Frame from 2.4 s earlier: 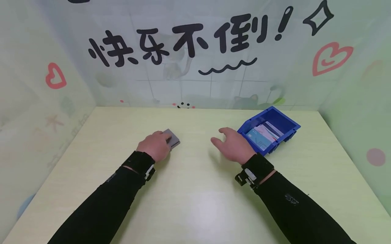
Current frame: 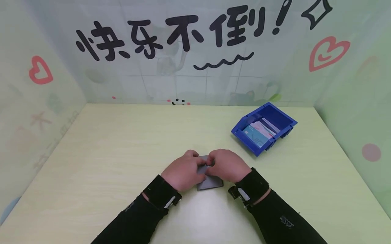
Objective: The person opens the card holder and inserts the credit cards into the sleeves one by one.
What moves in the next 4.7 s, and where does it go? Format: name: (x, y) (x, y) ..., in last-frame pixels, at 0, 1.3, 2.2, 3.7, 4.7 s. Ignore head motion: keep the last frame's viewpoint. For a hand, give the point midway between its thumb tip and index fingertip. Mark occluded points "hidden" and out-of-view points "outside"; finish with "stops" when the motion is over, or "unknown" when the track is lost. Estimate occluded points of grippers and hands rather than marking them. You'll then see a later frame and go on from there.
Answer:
left hand: (202, 169) (203, 169) (202, 170) (216, 176) (212, 168)
right hand: (206, 167) (207, 170) (208, 170) (225, 169) (224, 170)

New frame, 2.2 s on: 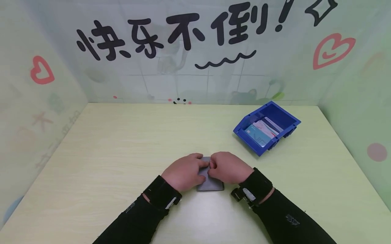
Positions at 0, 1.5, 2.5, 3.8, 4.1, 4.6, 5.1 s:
grey card holder: (210, 175) (217, 174) (213, 175) (201, 172) stops
left hand: (204, 170) (218, 176) (214, 168) (185, 161) (185, 162) (186, 165) (186, 166)
right hand: (209, 170) (227, 169) (226, 170) unknown

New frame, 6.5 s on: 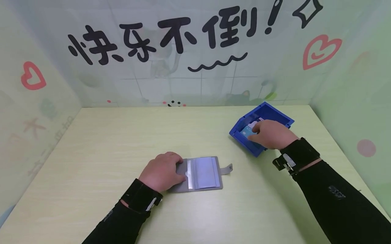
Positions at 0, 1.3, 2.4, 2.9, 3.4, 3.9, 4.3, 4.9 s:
teal credit card: (249, 133) hidden (254, 134) (257, 124) (204, 132) (194, 140) (188, 149) (185, 162)
left hand: (181, 168) (183, 159) (185, 152) (186, 143) (192, 128) (187, 133) (182, 141) (182, 152)
right hand: (245, 136) (247, 133) (252, 127) (251, 120) (208, 124) (204, 133) (211, 145) (214, 155)

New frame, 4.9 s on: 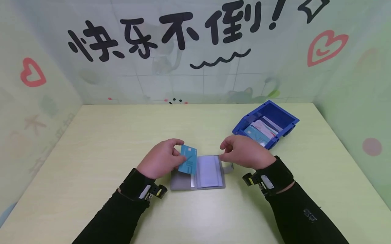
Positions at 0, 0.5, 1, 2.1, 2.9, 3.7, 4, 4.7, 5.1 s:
teal credit card: (188, 160) (189, 165) (189, 168) (194, 170) (201, 172) (208, 172) stops
left hand: (184, 150) (185, 155) (185, 157) (190, 159) (193, 162) (197, 163) stops

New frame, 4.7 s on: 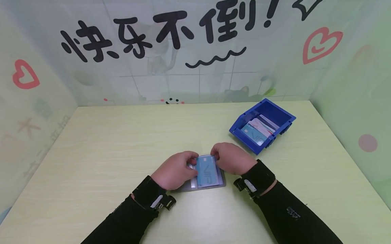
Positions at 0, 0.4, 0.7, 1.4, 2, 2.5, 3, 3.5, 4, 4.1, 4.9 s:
teal credit card: (207, 171) (207, 172) (207, 171) (202, 170) (195, 168) (189, 167) (185, 168) (188, 169) stops
left hand: (195, 163) (196, 162) (196, 162) (202, 160) (196, 157) (185, 154) (183, 156) (181, 161) (182, 165) stops
right hand: (211, 156) (209, 155) (207, 154) (202, 152) (201, 158) (201, 159) (202, 159) (205, 153) (242, 125) (244, 124) (250, 130)

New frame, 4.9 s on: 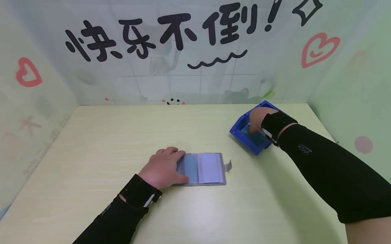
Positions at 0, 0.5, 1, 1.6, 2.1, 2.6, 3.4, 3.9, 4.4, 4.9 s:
teal credit card: (254, 137) hidden hidden (259, 132) (259, 133) (260, 134) (253, 117) (214, 145) (206, 155) (207, 157)
right hand: (251, 130) (249, 132) (251, 129) (255, 127) (253, 129) (253, 129) (248, 113) (212, 136) (207, 144) (207, 146)

